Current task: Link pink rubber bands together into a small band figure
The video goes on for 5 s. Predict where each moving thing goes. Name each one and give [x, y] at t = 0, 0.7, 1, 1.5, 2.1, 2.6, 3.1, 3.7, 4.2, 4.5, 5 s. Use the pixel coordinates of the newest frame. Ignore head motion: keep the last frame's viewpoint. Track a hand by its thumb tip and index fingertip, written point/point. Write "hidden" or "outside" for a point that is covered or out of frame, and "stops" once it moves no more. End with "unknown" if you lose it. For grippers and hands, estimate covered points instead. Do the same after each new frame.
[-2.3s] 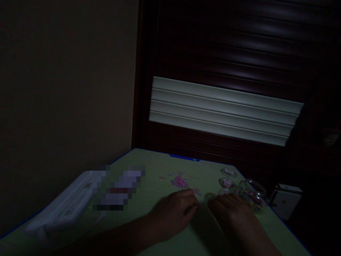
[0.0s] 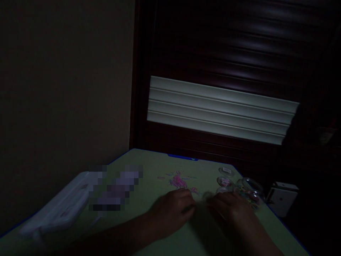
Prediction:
left hand: [193, 209]/[193, 212] [195, 212]/[194, 215] [195, 213]/[194, 216] [195, 209]/[192, 212] [192, 206]/[190, 209] [188, 200]/[187, 203] [171, 183]/[171, 189] [173, 189]/[177, 191] [172, 190]/[179, 190] [174, 189]/[181, 188] [193, 208]/[197, 205]
right hand: [215, 204]/[211, 210] [214, 207]/[210, 217] [214, 207]/[210, 216] [227, 200]/[220, 201] [240, 202]/[228, 199] [228, 201]/[220, 205] [223, 203]/[219, 208] [223, 203]/[218, 207] [222, 202]/[218, 207] [222, 202]/[218, 208] [214, 204]/[211, 210]

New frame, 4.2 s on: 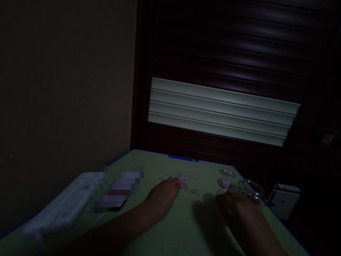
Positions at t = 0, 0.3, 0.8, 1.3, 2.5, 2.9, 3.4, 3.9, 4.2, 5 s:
small pink rubber band: hidden hidden [199, 203] [204, 209] [226, 195] [226, 195] hidden hidden hidden hidden
left hand: [172, 191]/[179, 191] [174, 190]/[182, 189] [193, 210]/[197, 207] [196, 216]/[198, 215] [197, 215]/[198, 215] [196, 215]/[198, 214] [192, 206]/[194, 206] [177, 186]/[179, 188] [184, 190]/[185, 192] [188, 192]/[190, 192]
right hand: [223, 204]/[219, 208] [223, 204]/[219, 210] [215, 206]/[211, 212] [213, 210]/[210, 216] [239, 205]/[228, 205] [240, 206]/[228, 204] [234, 205]/[221, 200] [232, 203]/[221, 201] [231, 204]/[221, 202] [229, 203]/[222, 205]

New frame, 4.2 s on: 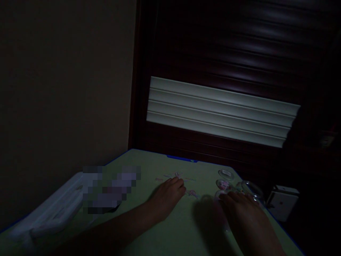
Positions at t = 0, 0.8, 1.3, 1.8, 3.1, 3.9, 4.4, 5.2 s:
small pink rubber band: hidden hidden [191, 192] [206, 197] [215, 195] [225, 196] hidden hidden
left hand: [182, 191]/[183, 193] [186, 193]/[188, 193] [190, 192]/[190, 195] [198, 202]/[204, 203] [199, 202]/[202, 204] [197, 200]/[199, 203] [193, 198]/[195, 200] [192, 194]/[191, 197]
right hand: [230, 206]/[219, 203] [228, 205]/[220, 207] [225, 205]/[220, 209] [220, 205]/[214, 207] [230, 204]/[218, 205] [239, 207]/[225, 203] [236, 207]/[225, 206] [233, 207]/[224, 207]

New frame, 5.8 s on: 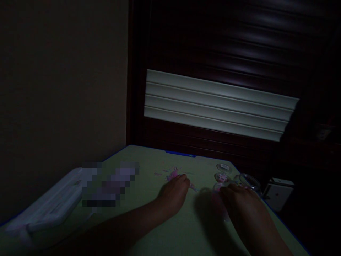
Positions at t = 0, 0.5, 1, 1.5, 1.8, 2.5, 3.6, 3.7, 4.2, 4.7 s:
small pink rubber band: hidden hidden hidden [201, 189] [206, 192] [208, 192] [225, 187] [225, 187] hidden hidden
left hand: [187, 185]/[188, 190] [185, 186]/[186, 191] [183, 187]/[188, 189] [191, 193]/[199, 192] [197, 198]/[202, 196] [198, 199]/[203, 197] [189, 194]/[196, 195] [189, 194]/[195, 195] [189, 190]/[192, 192] [188, 188]/[190, 190]
right hand: [227, 198]/[222, 201] [226, 197]/[221, 200] [224, 196]/[220, 200] [218, 197]/[214, 201] [220, 198]/[213, 202] [222, 200]/[215, 206] [237, 197]/[226, 193] [238, 198]/[227, 194] [237, 198]/[224, 191] [237, 198]/[224, 194]

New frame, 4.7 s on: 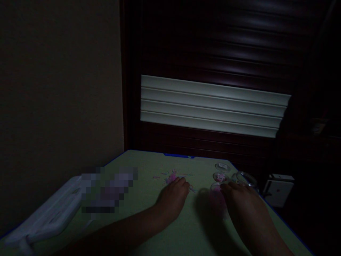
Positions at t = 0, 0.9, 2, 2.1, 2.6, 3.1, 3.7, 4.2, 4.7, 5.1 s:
small pink rubber band: hidden hidden [198, 186] [198, 186] [203, 192] [203, 189] [207, 190] [222, 185] hidden hidden
left hand: [186, 190]/[189, 191] [190, 188]/[190, 193] [195, 184]/[197, 186] [196, 184]/[197, 187] [202, 189]/[201, 195] unknown
right hand: [233, 197]/[221, 193] [231, 197]/[220, 196] [214, 196]/[207, 188] [214, 196]/[206, 188] [212, 196]/[209, 199] [215, 196]/[211, 200] [221, 196]/[215, 201] [233, 193]/[223, 191] [232, 194]/[219, 187] [229, 195]/[218, 189]

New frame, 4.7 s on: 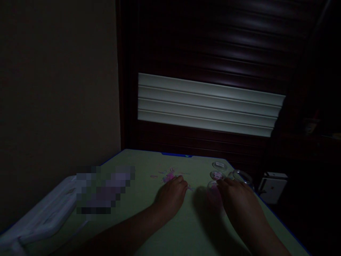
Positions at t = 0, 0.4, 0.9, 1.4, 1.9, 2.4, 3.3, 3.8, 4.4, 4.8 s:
small pink rubber band: hidden hidden hidden [196, 185] [201, 188] [204, 188] [219, 186] hidden hidden hidden
left hand: [186, 187]/[188, 191] [188, 188]/[188, 193] [189, 184]/[191, 189] [197, 183]/[197, 189] [201, 186]/[199, 193] [198, 188]/[199, 193] [189, 187]/[191, 192] stops
right hand: [228, 192]/[216, 186] [225, 193]/[215, 187] [223, 191]/[215, 188] [210, 195]/[204, 185] [211, 195]/[207, 196] [218, 193]/[211, 197] [231, 194]/[220, 194] [228, 192]/[213, 189] [224, 197]/[216, 203] [226, 193]/[215, 194]

